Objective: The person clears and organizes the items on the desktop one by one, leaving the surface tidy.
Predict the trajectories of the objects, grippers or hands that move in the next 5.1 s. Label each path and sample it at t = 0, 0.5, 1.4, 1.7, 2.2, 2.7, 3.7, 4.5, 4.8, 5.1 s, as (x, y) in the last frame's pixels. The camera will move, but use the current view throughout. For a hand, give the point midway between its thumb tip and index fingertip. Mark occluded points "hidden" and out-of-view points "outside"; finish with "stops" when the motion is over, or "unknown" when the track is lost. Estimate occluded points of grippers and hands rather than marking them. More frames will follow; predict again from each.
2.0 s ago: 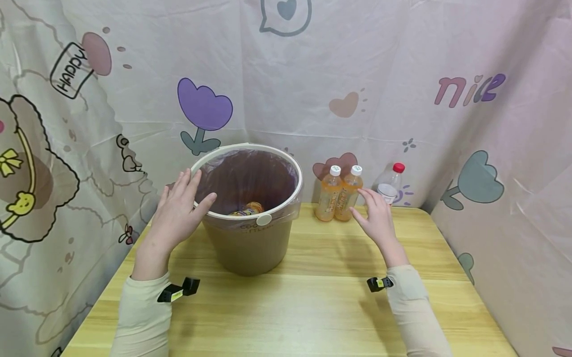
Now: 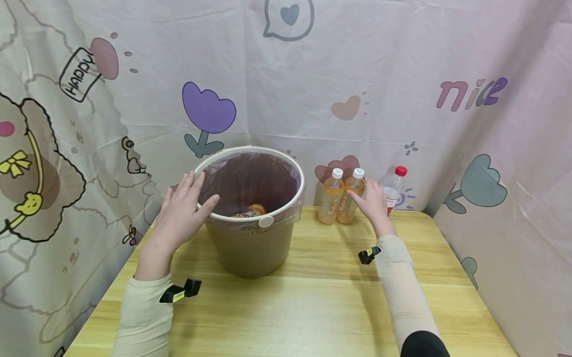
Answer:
orange-labeled plastic bottle with white cap: (349, 197) (350, 198) (351, 200) (353, 202) (354, 207) (353, 210) (344, 200) (334, 186) (330, 181) (323, 178)

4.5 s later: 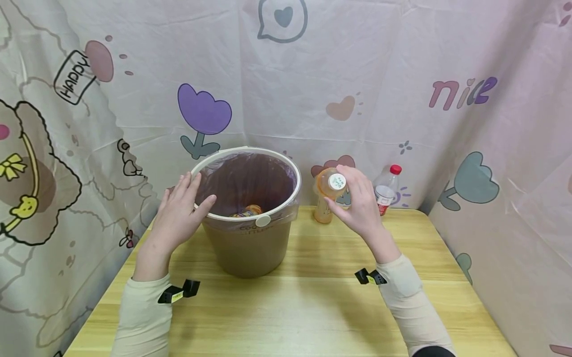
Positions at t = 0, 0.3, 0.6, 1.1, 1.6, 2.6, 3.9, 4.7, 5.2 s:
orange-labeled plastic bottle with white cap: (330, 184) (325, 180) (319, 177) (308, 169) (294, 172) (283, 177) (256, 206) stops
right hand: (327, 184) (324, 180) (317, 180) (307, 180) (299, 187) (290, 190) (294, 205) (311, 207) (321, 204)

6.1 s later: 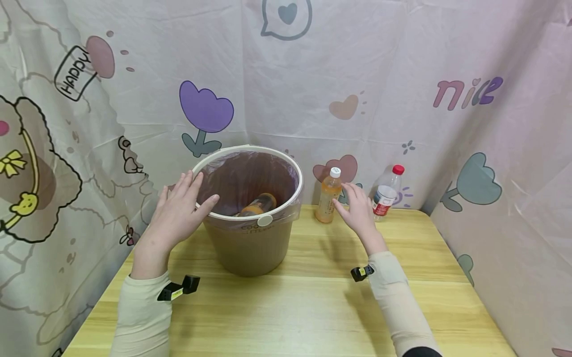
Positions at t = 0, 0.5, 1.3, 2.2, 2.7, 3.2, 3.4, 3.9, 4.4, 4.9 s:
orange-labeled plastic bottle with white cap: (329, 196) (329, 196) (329, 195) (329, 198) (327, 201) (328, 207) (328, 209) (327, 211) (328, 209) (330, 204)
right hand: (333, 193) (332, 188) (327, 181) (326, 186) (323, 194) (322, 205) (321, 208) stops

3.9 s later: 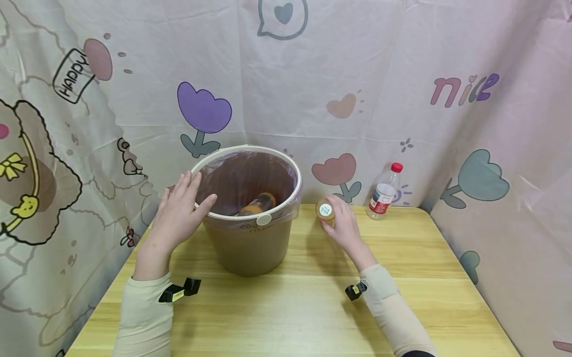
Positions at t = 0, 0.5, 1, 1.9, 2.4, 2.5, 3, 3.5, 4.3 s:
orange-labeled plastic bottle with white cap: (325, 209) (327, 207) (328, 202) (328, 189) (315, 184) (314, 182) (295, 183) (290, 180) (237, 202)
right hand: (319, 210) (319, 210) (319, 209) (318, 203) (310, 197) (308, 196) (297, 197) (297, 192) (298, 192)

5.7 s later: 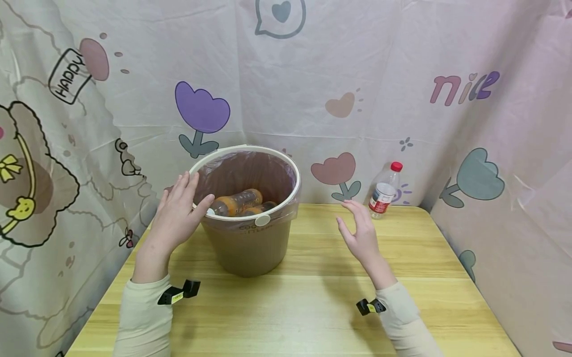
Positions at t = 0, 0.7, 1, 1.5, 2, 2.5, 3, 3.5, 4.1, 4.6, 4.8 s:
right hand: (337, 212) (360, 221) (371, 222) (385, 221) (396, 216) (400, 206) (398, 195) (394, 184) (390, 177) stops

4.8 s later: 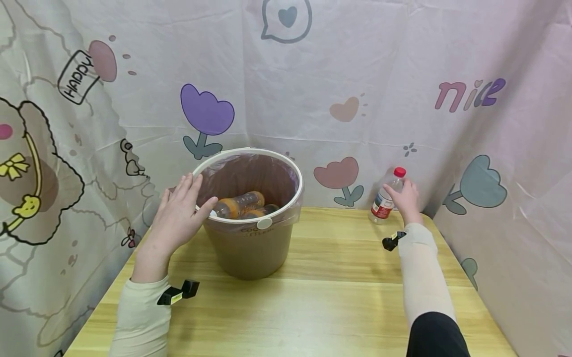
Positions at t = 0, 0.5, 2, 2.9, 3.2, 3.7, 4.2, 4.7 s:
clear water bottle with red cap: (387, 196) (387, 198) (373, 198) (370, 196) (366, 194) (354, 191) (345, 187) (333, 180)
right hand: (392, 181) (391, 184) (371, 190) (365, 190) (360, 189) (348, 189) (340, 186) (328, 182)

